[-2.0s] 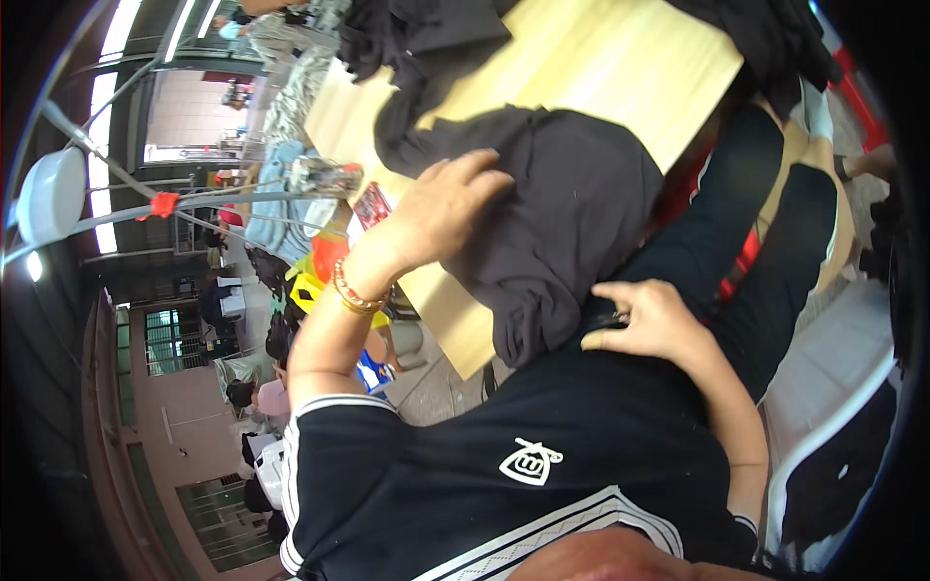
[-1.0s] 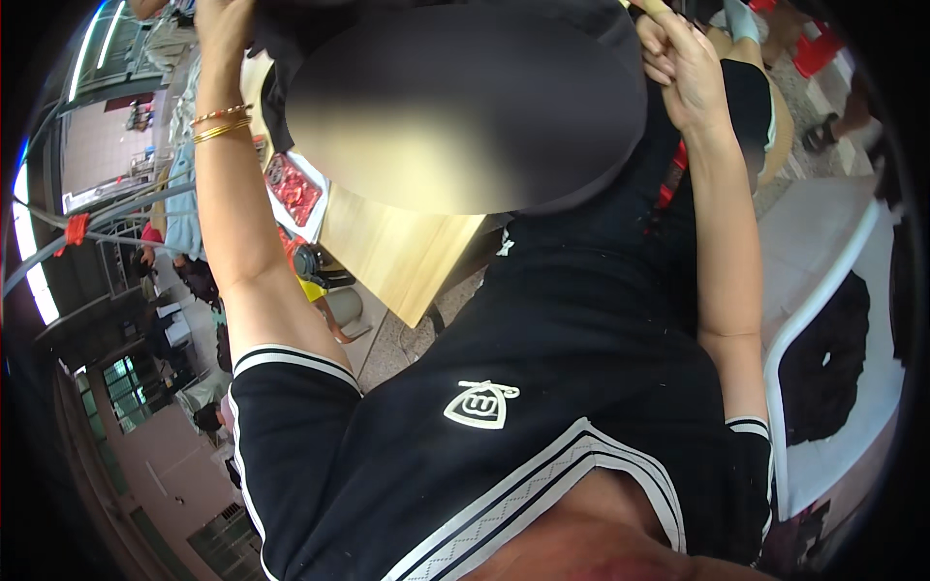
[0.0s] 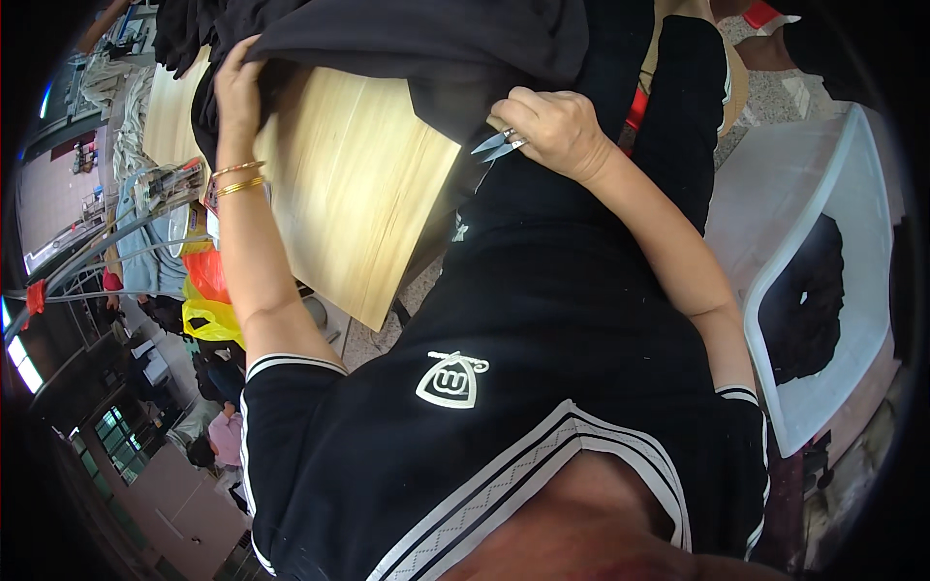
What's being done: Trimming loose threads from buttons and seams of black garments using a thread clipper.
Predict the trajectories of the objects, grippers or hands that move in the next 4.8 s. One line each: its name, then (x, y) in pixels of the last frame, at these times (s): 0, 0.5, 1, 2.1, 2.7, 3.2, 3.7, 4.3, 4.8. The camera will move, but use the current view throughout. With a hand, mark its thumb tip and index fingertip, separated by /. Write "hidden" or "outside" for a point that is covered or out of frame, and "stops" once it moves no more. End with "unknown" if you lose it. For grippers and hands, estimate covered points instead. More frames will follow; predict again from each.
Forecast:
thread clipper: (498, 144) (441, 157) hidden (650, 123) (642, 127) (648, 121) (637, 79) hidden hidden
black garment: (421, 41) (355, 98) (405, 129) (405, 121) stops
left hand: (258, 53)/(262, 38) (136, 119)/(133, 102) (233, 24)/(209, 14) (365, 223)/(355, 197) (416, 28)/(391, 19) unknown
right hand: (493, 123)/(506, 117) (443, 161)/(432, 141) (602, 91)/(572, 80) (638, 106)/(616, 116) (623, 113)/(595, 117) (625, 108)/(599, 114) (564, 63)/outside unknown

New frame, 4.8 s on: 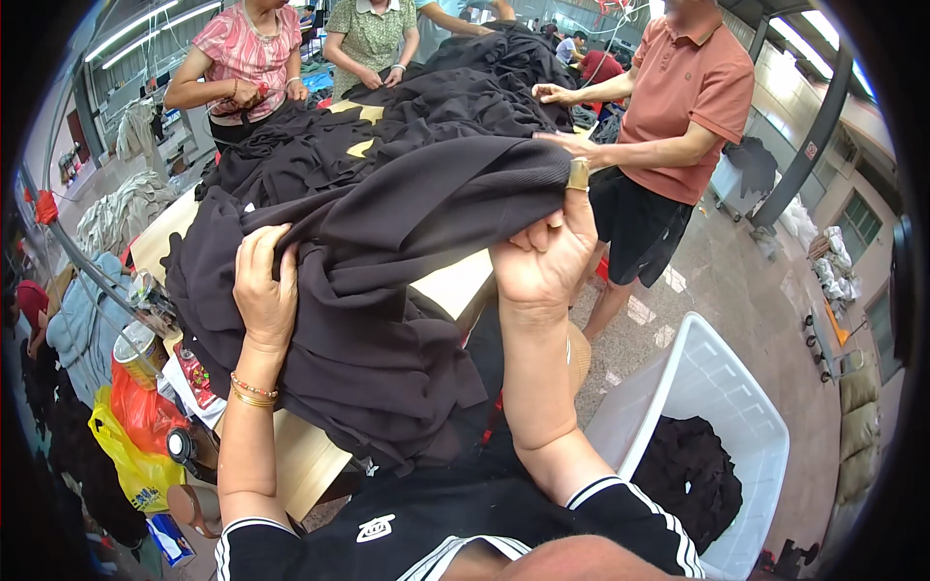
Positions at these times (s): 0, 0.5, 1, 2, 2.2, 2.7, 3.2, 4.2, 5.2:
thread clipper: (579, 255) (672, 252) (539, 369) (458, 300) (456, 300) (455, 297) (437, 301) (423, 299) (432, 300)
black garment: (385, 218) (412, 193) (365, 370) (373, 373) (375, 375) (369, 380) (369, 380) (372, 384) (375, 388)
left hand: (290, 245)/(286, 225) (310, 112)/(325, 101) (414, 318)/(433, 288) (417, 284)/(427, 285) (418, 286)/(429, 287) (395, 289)/(406, 284) (387, 281)/(419, 253) (391, 286)/(422, 253) (392, 288)/(426, 255)
right hand: (578, 164)/(565, 189) (641, 237)/(637, 215) (520, 363)/(519, 358) (452, 313)/(459, 283) (451, 312)/(456, 282) (454, 309)/(455, 285) (432, 313)/(433, 283) (425, 316)/(424, 286) (431, 315)/(429, 289)

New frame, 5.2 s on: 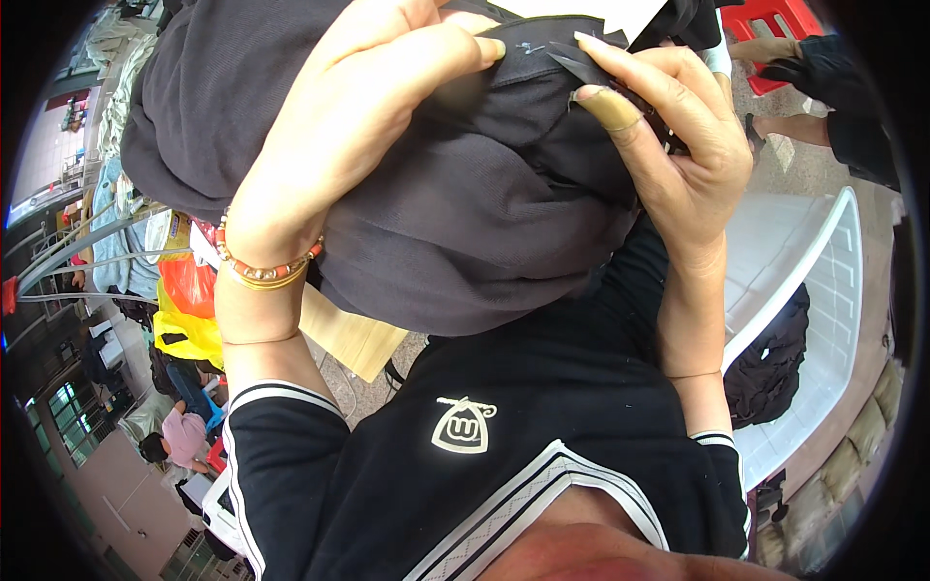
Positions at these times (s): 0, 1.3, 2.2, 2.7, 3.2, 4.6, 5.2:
thread clipper: (589, 71) (646, 83) (618, 335) (575, 338) (544, 336) (574, 170) (563, 160)
black garment: (465, 203) (505, 212) (487, 227) (487, 234) (484, 230) (506, 253) (498, 257)
left hand: (486, 55)/outside (480, 118)/(541, 92) (446, 181)/(437, 160) (456, 170)/(482, 155) (448, 179)/(452, 153) (477, 181)/(493, 158) (474, 172)/(486, 149)
right hand: (582, 102)/(583, 46) (607, 114)/(607, 55) (625, 286)/(633, 276) (576, 294)/(571, 282) (557, 311)/(547, 301) (574, 214)/(557, 145) (573, 197)/(552, 147)

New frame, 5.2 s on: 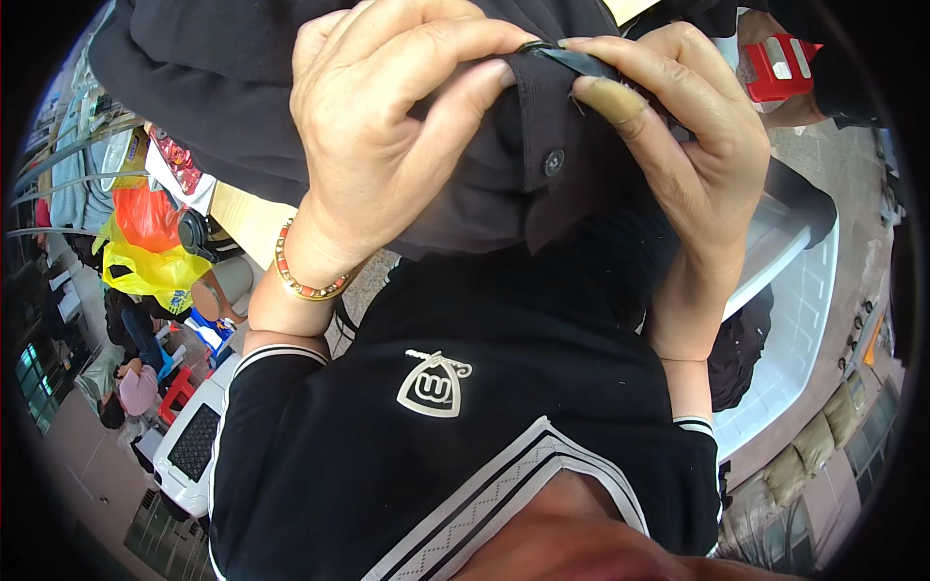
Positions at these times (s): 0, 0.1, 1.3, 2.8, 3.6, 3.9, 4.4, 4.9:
thread clipper: (589, 65) (596, 64) (524, 173) hidden hidden hidden hidden hidden
black garment: (487, 174) (490, 175) (534, 202) stops
black garment: hidden hidden hidden (636, 19) (707, 55) (736, 58) (574, 95) (572, 91)
right hand: (592, 108)/(580, 48) (593, 101)/(583, 44) (495, 198)/(510, 101) (805, 202)/(792, 217) (846, 280)/(822, 302) (843, 316)/(831, 317) (772, 189)/(770, 159) (703, 162)/(688, 141)

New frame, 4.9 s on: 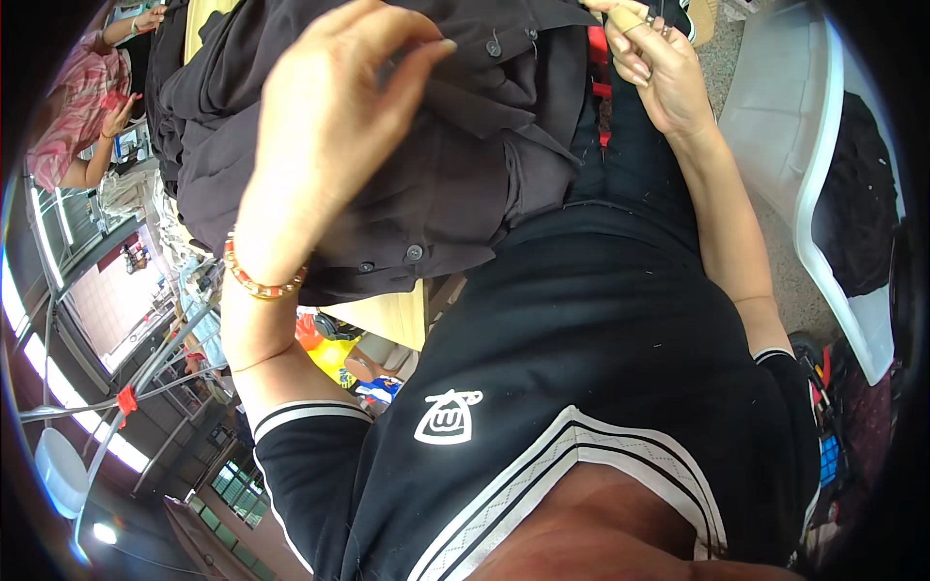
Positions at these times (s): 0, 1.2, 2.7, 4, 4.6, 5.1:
thread clipper: hidden (545, 45) (518, 43) (559, 26) (523, 152) (466, 44)
black garment: (450, 73) (303, 122) (300, 124) (283, 128) (252, 192) (279, 207)
left hand: (437, 52)/(442, 33) (468, 56)/(470, 27) (463, 52)/(470, 23) (450, 48)/(446, 24) (382, 108)/(346, 74) (392, 95)/(387, 69)
right hand: (620, 10)/(592, 4) (539, 68)/(518, 18) (514, 63)/(502, 8) (536, 46)/(531, 22) (453, 173)/(450, 133) (465, 100)/(429, 30)

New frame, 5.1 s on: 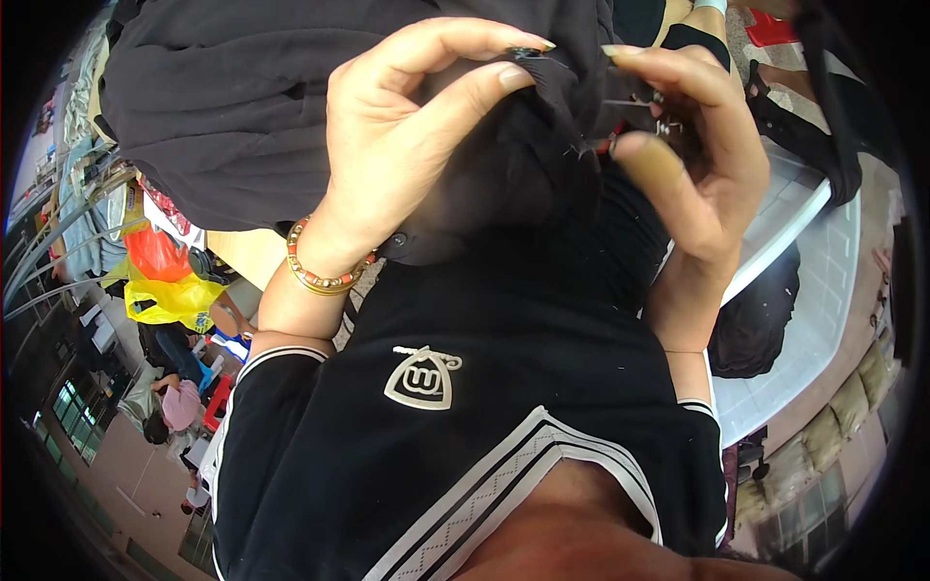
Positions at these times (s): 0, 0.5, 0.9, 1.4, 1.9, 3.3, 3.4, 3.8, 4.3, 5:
thread clipper: (650, 110) (597, 73) (592, 75) (576, 75) (598, 68) (572, 80) (568, 77) (675, 102) (639, 152) (602, 142)
black garment: (269, 116) (284, 128) (284, 124) (281, 127) (266, 111) (276, 124) (276, 124) (294, 99) (313, 85) (308, 90)
left hand: (510, 71)/(530, 45) (524, 84)/(539, 60) (524, 90)/(538, 67) (523, 92)/(537, 65) (507, 78)/(528, 51) (517, 93)/(538, 68) (516, 95)/(533, 69) (525, 114)/(548, 91) (537, 138)/(587, 115) (527, 130)/(568, 113)
right hand: (604, 149)/(619, 61) (598, 110)/(587, 31) (615, 105)/(585, 50) (624, 110)/(588, 60) (608, 94)/(614, 43) (601, 106)/(588, 64) (595, 100)/(585, 59) (643, 118)/(671, 68) (616, 172)/(636, 119) (596, 168)/(617, 119)

